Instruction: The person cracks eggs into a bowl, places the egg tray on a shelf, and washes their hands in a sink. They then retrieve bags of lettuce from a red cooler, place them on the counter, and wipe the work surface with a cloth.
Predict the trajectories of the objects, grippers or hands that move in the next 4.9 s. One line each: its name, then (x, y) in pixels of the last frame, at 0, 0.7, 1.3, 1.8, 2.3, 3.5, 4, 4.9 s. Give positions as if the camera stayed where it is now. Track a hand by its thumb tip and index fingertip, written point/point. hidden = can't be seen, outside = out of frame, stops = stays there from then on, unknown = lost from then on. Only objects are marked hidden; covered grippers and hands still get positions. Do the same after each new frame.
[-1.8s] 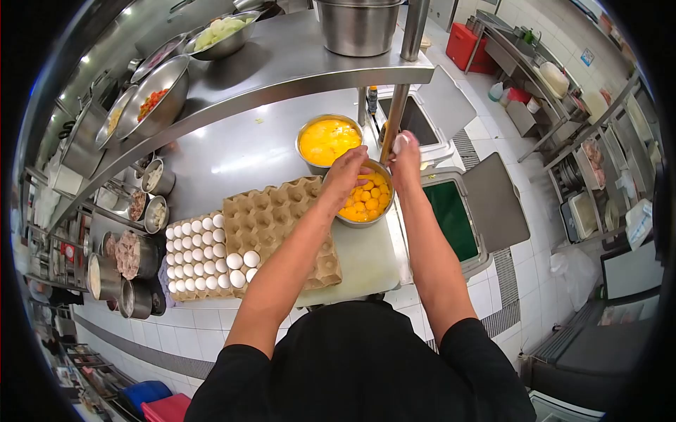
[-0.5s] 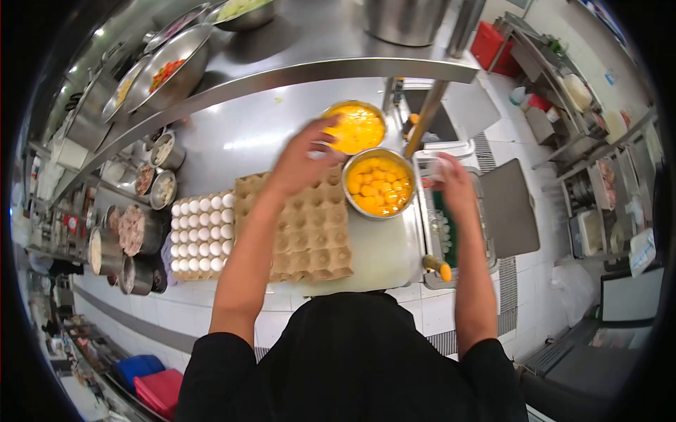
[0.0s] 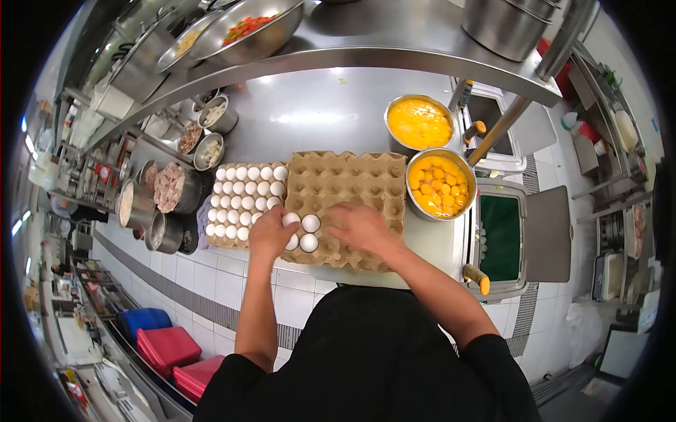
white egg: (311, 224) (501, 172) (477, 170) (457, 171) (529, 230) hidden hidden hidden
white egg: (292, 220) (347, 184) (467, 163) (443, 172) (499, 197) (461, 175) hidden hidden
white egg: (308, 243) (308, 243) (308, 243) (308, 243) (308, 243) (308, 243) (308, 243) (521, 163)
white egg: (290, 242) (290, 242) (290, 242) (290, 242) (290, 242) (290, 242) (290, 242) (384, 182)
left hand: (296, 222)/(284, 213) (345, 165)/(349, 163) (477, 176)/(485, 160) (442, 176)/(455, 159) (510, 177)/(507, 173) (448, 176)/(465, 161) (290, 225)/(284, 212) (391, 165)/(395, 161)
right hand: (332, 226)/(329, 208) (509, 166)/(506, 160) (487, 164)/(478, 157) (457, 171)/(457, 157) (505, 206)/(512, 193) (450, 175)/(449, 166) (430, 210)/(435, 195) (529, 161)/(531, 158)

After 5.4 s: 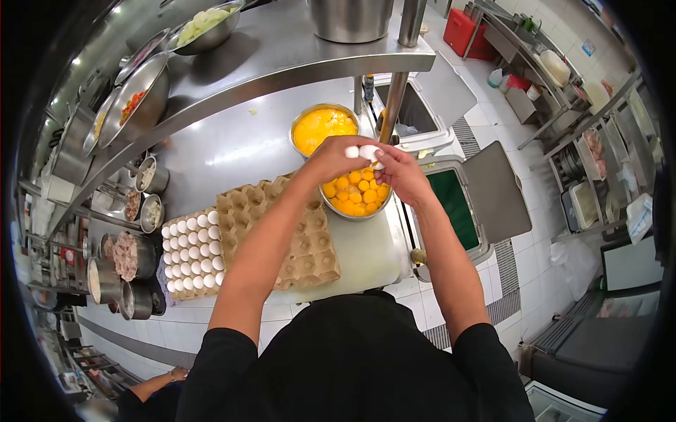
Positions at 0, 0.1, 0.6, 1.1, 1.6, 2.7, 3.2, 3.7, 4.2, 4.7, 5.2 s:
white egg: (370, 153) (364, 159) (453, 179) hidden hidden hidden hidden hidden hidden hidden hidden
white egg: (352, 152) (345, 159) (403, 171) (399, 134) (351, 163) hidden hidden hidden hidden hidden hidden
white egg: (213, 217) (213, 217) (213, 217) (213, 217) (213, 217) (192, 203) (424, 143) (371, 149) (365, 154) hidden hidden
white egg: (214, 232) (214, 232) (214, 232) (214, 232) (214, 232) (214, 232) (214, 232) (214, 232) (214, 232) (244, 217) (297, 191)
left hand: (368, 161)/(373, 145) (358, 165)/(363, 150) (406, 141)/(409, 144) (375, 145)/(375, 135) (345, 171)/(355, 148) (191, 201)/(190, 197) (349, 152)/(349, 144) (369, 158)/(376, 137) (352, 170)/(361, 144) (215, 233)/(210, 229) (296, 192)/(299, 178)
right hand: (380, 148)/(371, 142) (374, 153)/(366, 147) (437, 169)/(451, 154) (404, 123)/(401, 119) (359, 164)/(362, 155) (368, 214)/(373, 199) (415, 133)/(420, 126) (380, 137)/(371, 136) (355, 155)/(354, 144) (444, 188)/(445, 182) (317, 205)/(317, 172)

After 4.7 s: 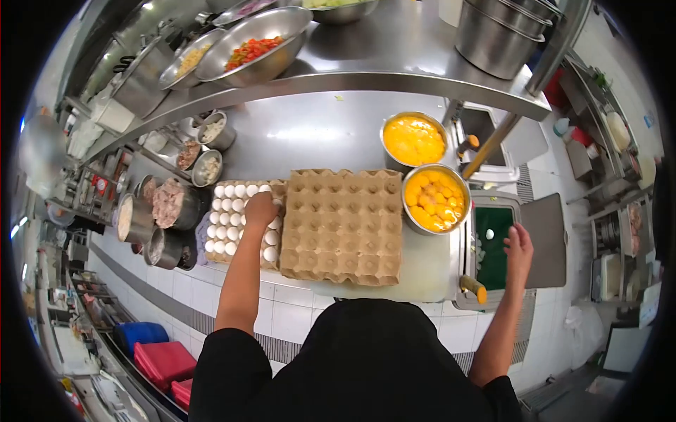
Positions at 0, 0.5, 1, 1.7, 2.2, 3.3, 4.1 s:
steel bowl of whole egg yolks: (435, 199) (435, 199) (435, 199) (435, 199) (435, 199) (391, 131) (338, 138)
white egg: (324, 201) (399, 194) (493, 170) (450, 179) (507, 181) hidden hidden
left hand: (277, 207)/(271, 202) (394, 194)/(397, 181) (460, 169)/(460, 155) (436, 181)/(448, 165) (445, 157)/(447, 141) (354, 92)/(355, 91) (304, 132)/(303, 120)
right hand: (513, 227)/(514, 222) (413, 213)/(423, 182) (499, 161)/(497, 155) (448, 180)/(444, 171) (500, 175)/(503, 167) (436, 126)/(436, 122) (359, 142)/(369, 131)

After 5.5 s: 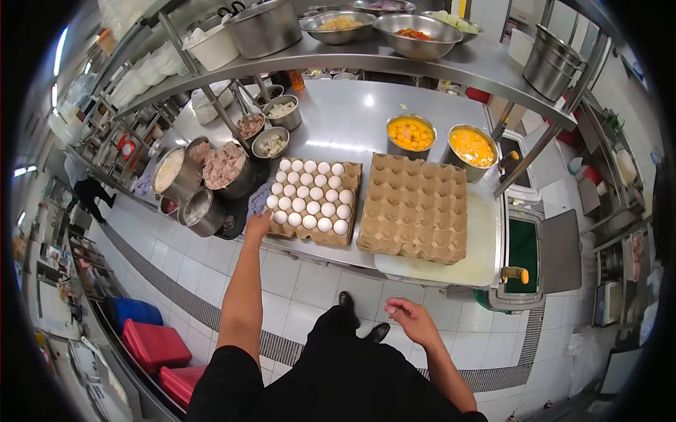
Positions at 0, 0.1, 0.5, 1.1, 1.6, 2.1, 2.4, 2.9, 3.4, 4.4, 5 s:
cardboard tray of white eggs: (313, 199) (313, 199) (310, 197) (308, 198) (268, 235) (214, 298) (206, 300) (228, 274) (244, 268) (147, 254) (120, 260)
left hand: (271, 208)/(267, 213) (269, 206)/(265, 214) (271, 202)/(267, 213) (261, 192)/(269, 200) (215, 246)/(231, 242) (187, 320)/(194, 308) (184, 317)/(190, 309) (205, 282)/(211, 280) (219, 273)/(225, 273) (134, 271)/(141, 270) (110, 277)/(116, 274)
right hand: (391, 308)/(388, 301) (381, 307)/(379, 297) (329, 206)/(349, 197) (335, 200)/(339, 203) (303, 234)/(304, 232) (222, 285)/(229, 282) (209, 278)/(216, 280) (232, 257)/(241, 262) (252, 253)/(262, 257) (140, 232)/(147, 228) (116, 240)/(120, 240)

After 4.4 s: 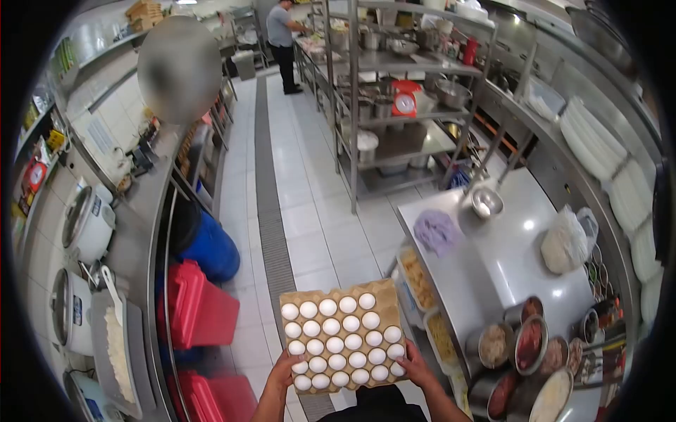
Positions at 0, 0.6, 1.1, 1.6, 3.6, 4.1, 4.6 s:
cardboard tray of white eggs: (343, 338) (248, 198) (269, 104) (271, 73) outside hidden hidden
left hand: (303, 354)/(305, 338) (210, 215)/(224, 214) (240, 107)/(244, 107) (249, 77)/(250, 81) outside outside (318, 64)/(322, 66)
right hand: (395, 354)/(398, 335) (285, 186)/(288, 184) (298, 105)/(303, 107) (291, 73)/(294, 75) outside (331, 2)/(337, 0) (273, 121)/(273, 125)

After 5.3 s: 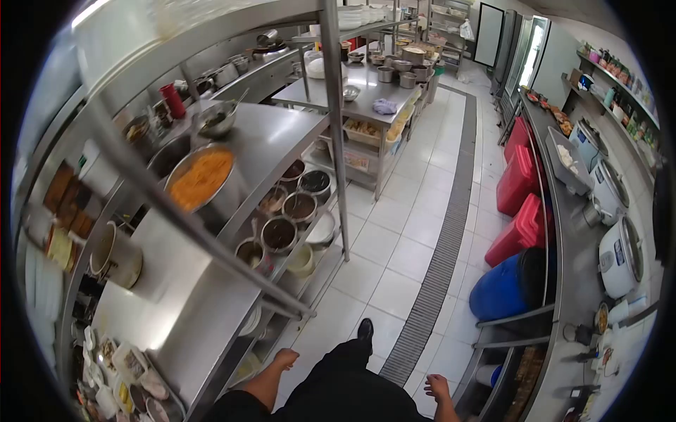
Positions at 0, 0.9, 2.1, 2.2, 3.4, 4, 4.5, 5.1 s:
stack of empty cardboard egg trays: hidden (422, 51) (422, 51) (422, 51) (431, 49) (434, 31) (429, 28) (417, 27)
left hand: (300, 353)/(296, 356) (384, 211)/(377, 216) (457, 92)/(456, 96) (454, 78)/(454, 82) (431, 49)/(429, 51) (439, 34)/(435, 34) (432, 29)/(428, 30) (423, 27)/(419, 29)
right hand: (427, 374)/(427, 375) (472, 279)/(469, 282) (483, 154)/(482, 157) (486, 129)/(485, 132) (491, 101)/(491, 102) (468, 66)/(468, 68) (454, 25)/(451, 26) (434, 15)/(432, 15)

